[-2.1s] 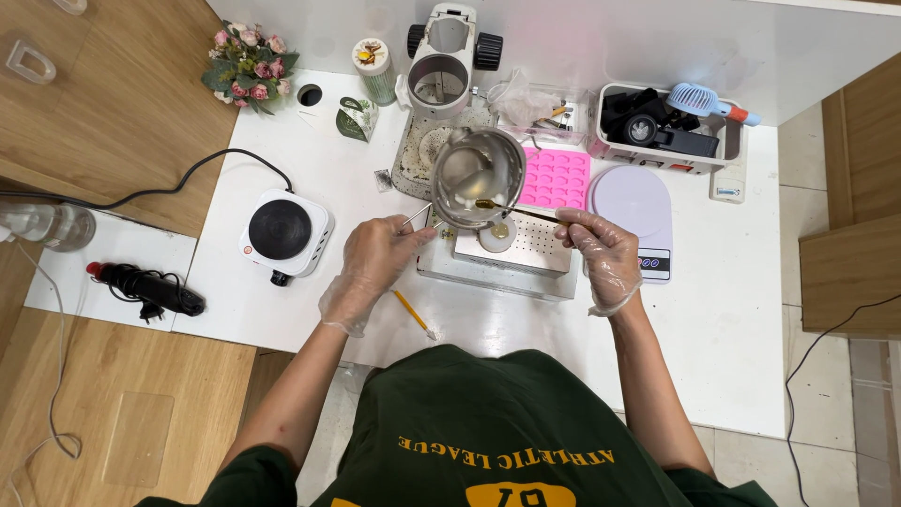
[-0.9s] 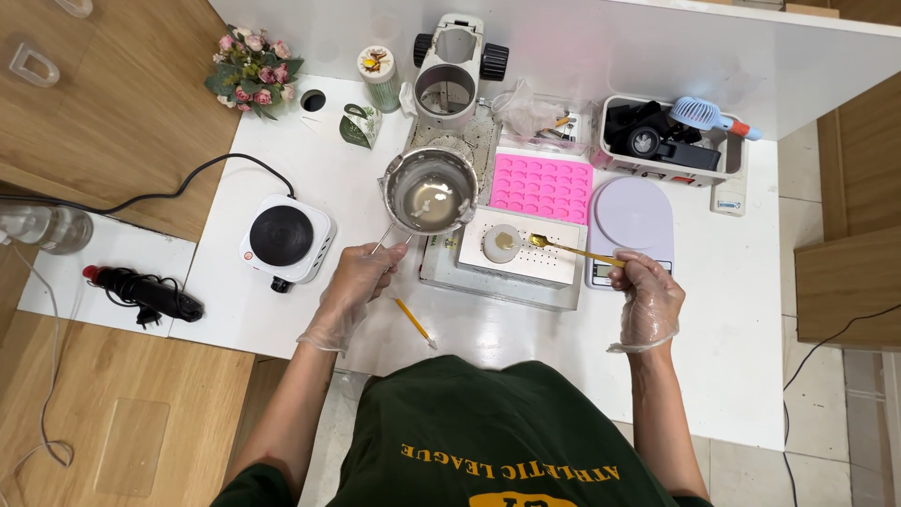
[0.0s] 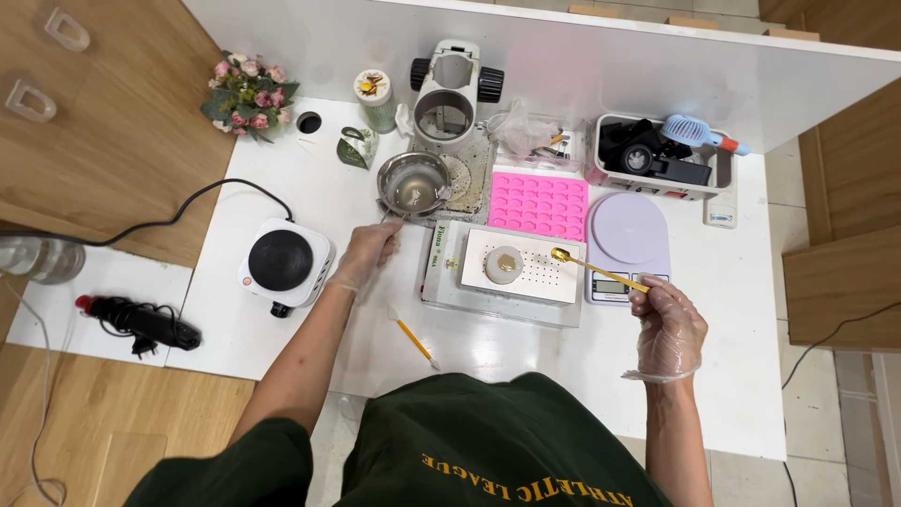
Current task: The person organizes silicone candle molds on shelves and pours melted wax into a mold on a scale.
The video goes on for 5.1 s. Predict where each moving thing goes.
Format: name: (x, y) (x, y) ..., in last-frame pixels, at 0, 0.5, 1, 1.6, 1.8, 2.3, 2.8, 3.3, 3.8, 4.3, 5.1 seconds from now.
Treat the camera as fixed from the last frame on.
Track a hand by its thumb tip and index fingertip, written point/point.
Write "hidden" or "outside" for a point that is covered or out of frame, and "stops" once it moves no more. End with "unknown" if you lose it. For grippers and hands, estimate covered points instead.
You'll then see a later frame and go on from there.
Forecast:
steel melting pot with wire handle: (414, 184) (433, 159) stops
long gold spoon: (600, 270) (598, 275) (560, 264) (535, 260) (538, 264) (540, 266) (543, 269) (555, 260) (531, 180) (484, 149) (567, 222)
left hand: (400, 222)/(397, 237) (424, 200)/(421, 210) (369, 253)/(353, 251) (385, 281)/(376, 277) (386, 283)/(379, 278) (385, 286)/(377, 282) (383, 289)/(377, 285) (384, 292)/(377, 288) (373, 299)/(368, 295) (358, 342)/(351, 339) (398, 305)/(394, 300)
right hand: (656, 290)/(645, 279) (656, 295)/(647, 283) (591, 273)/(583, 262) (567, 265)/(561, 255) (569, 267)/(561, 258) (580, 266)/(570, 261) (593, 269)/(582, 265) (610, 260)/(599, 255) (582, 170)/(572, 169) (505, 141)/(498, 136) (625, 227)/(610, 219)

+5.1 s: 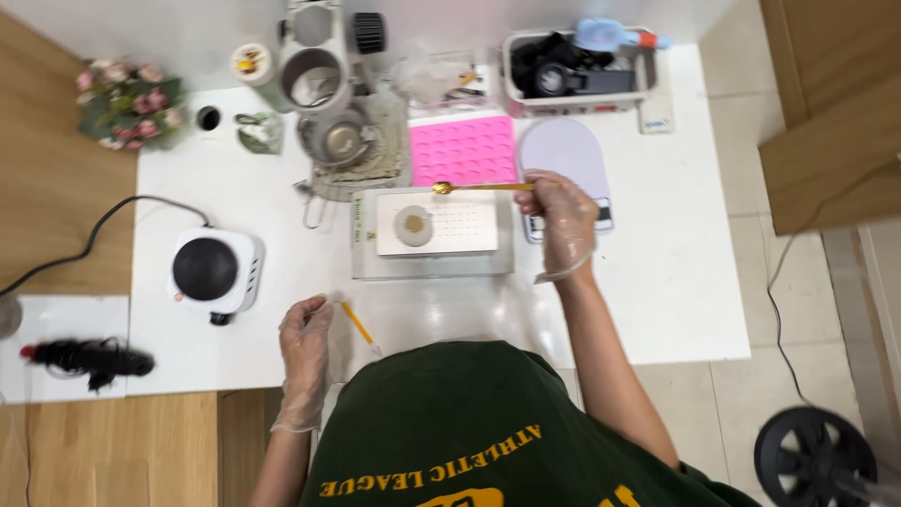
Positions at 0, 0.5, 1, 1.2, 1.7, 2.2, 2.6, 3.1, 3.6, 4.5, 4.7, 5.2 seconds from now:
long gold spoon: (484, 187) (474, 193) (464, 183) (458, 183) (439, 199) (463, 216) (451, 229) (471, 225) (466, 225) stops
left hand: (326, 308)/(325, 301) (338, 316)/(336, 311) (345, 322)/(344, 318) (345, 322)/(346, 320) (350, 323)/(351, 321) (343, 322)/(348, 321) (343, 322)/(349, 319) (334, 320)/(342, 319) stops
right hand: (546, 183)/(530, 175) (519, 189)/(506, 183) (506, 177)/(493, 173) (505, 175)/(491, 172) (482, 204)/(471, 193) (512, 218)/(500, 210) (500, 233)/(488, 225) (524, 227)/(513, 220) (514, 226)/(503, 219) (516, 232)/(506, 224) stops

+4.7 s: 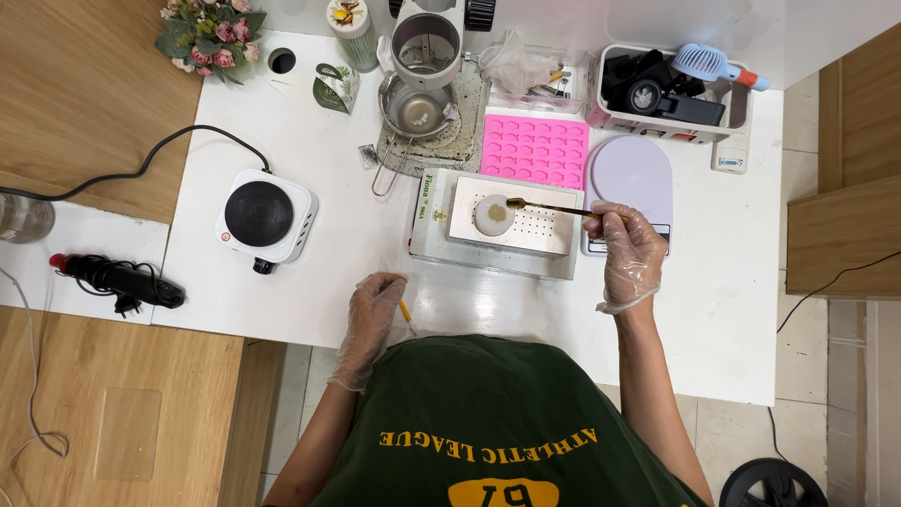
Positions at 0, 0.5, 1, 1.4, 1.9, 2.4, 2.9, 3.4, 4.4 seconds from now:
long gold spoon: (553, 207) (553, 209) (554, 214) (555, 215) (558, 224) (555, 221) (562, 209) (531, 127) (467, 80)
left hand: (401, 282)/(404, 283) (402, 281)/(406, 282) (403, 281)/(407, 282) (404, 281)/(407, 282) (404, 281)/(408, 282) (404, 279)/(407, 278) (393, 285)/(396, 282) (375, 304)/(380, 304) (366, 336)/(368, 333)
right hand: (607, 216)/(595, 208) (607, 216)/(595, 209) (609, 219)/(597, 212) (607, 220)/(596, 214) (605, 229)/(592, 223) (613, 216)/(598, 213) (617, 192)/(598, 189) (579, 103)/(562, 105) (477, 82)/(468, 79)

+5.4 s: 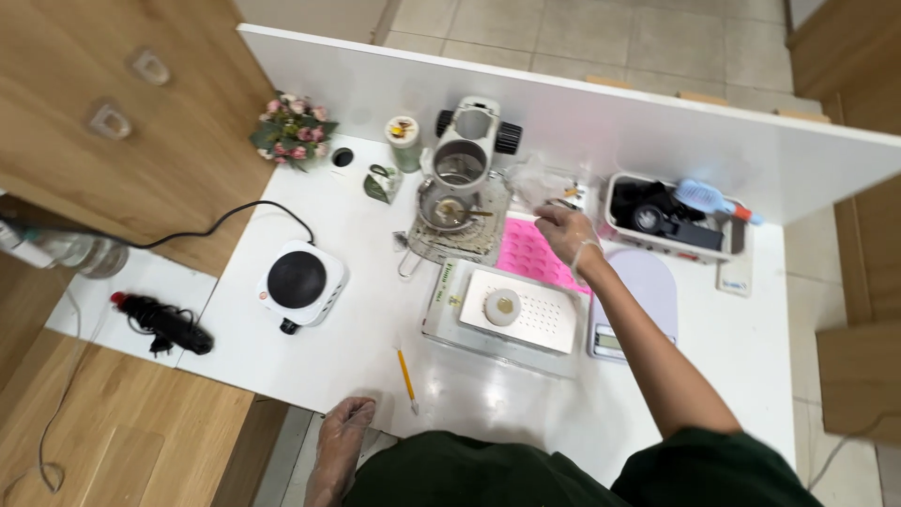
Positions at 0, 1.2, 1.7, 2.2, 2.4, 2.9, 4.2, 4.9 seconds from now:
yellow-handled sculpting tool: (405, 375) hidden hidden (440, 379) (481, 340) (535, 338) (528, 318) (528, 322)
round translucent silicone mold: (501, 307) (501, 307) (501, 307) (501, 307) (501, 307) (501, 307) (488, 294) (487, 293)
right hand: (539, 224)/(537, 212) (506, 322)/(502, 307) unknown

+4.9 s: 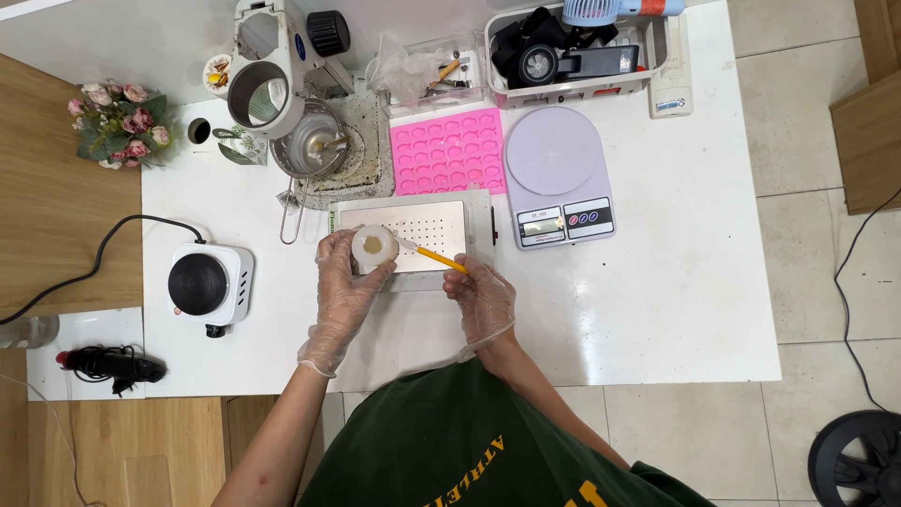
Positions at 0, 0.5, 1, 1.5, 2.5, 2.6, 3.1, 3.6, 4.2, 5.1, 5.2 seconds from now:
yellow-handled sculpting tool: (439, 259) (439, 259) (439, 259) (437, 260) (443, 266) (442, 271) (440, 276) (444, 277) stops
round translucent silicone mold: (374, 246) (374, 245) (374, 244) (376, 243) (378, 251) (378, 251) (378, 251) (378, 251) (385, 249) (391, 252) (393, 251)
left hand: (395, 269)/(365, 232) (395, 268)/(366, 230) (394, 266)/(366, 230) (395, 265)/(369, 230) (355, 267)/(339, 224) (342, 258)/(334, 226) (344, 258)/(349, 236) (374, 274)/(364, 232) (385, 274)/(378, 242) (390, 278)/(380, 242) (393, 279)/(382, 242)
right hand: (472, 259)/(459, 260) (470, 262)/(457, 263) (472, 264)/(458, 263) (470, 265)/(457, 263) (473, 275)/(462, 270) (472, 276)/(463, 272) (469, 286)/(460, 280) (472, 286)/(463, 280) stops

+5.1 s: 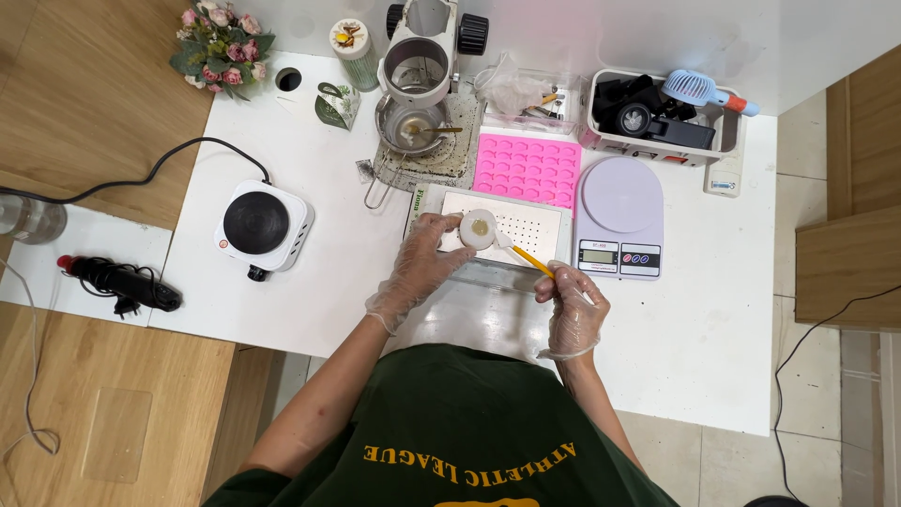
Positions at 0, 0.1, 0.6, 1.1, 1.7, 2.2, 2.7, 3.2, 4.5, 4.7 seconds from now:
yellow-handled sculpting tool: (532, 261) (531, 259) (527, 258) (528, 259) (531, 240) (451, 129) (441, 113) (429, 109) (435, 136) (437, 147)
left hand: (473, 254)/(465, 219) (477, 255)/(465, 220) (481, 252)/(468, 220) (461, 226)/(452, 199) (427, 223)/(423, 202) (343, 337)/(346, 325) (330, 362)/(337, 352) (335, 361)/(342, 350) (342, 355)/(348, 344) (344, 353)/(350, 344)
right hand: (562, 270)/(550, 265) (561, 270)/(549, 264) (554, 272)/(543, 265) (558, 272)/(545, 265) (569, 253)/(554, 246) (476, 116)/(469, 119) (461, 88)/(460, 99) (447, 96)/(449, 100) (451, 140)/(444, 133) (457, 143)/(451, 135)

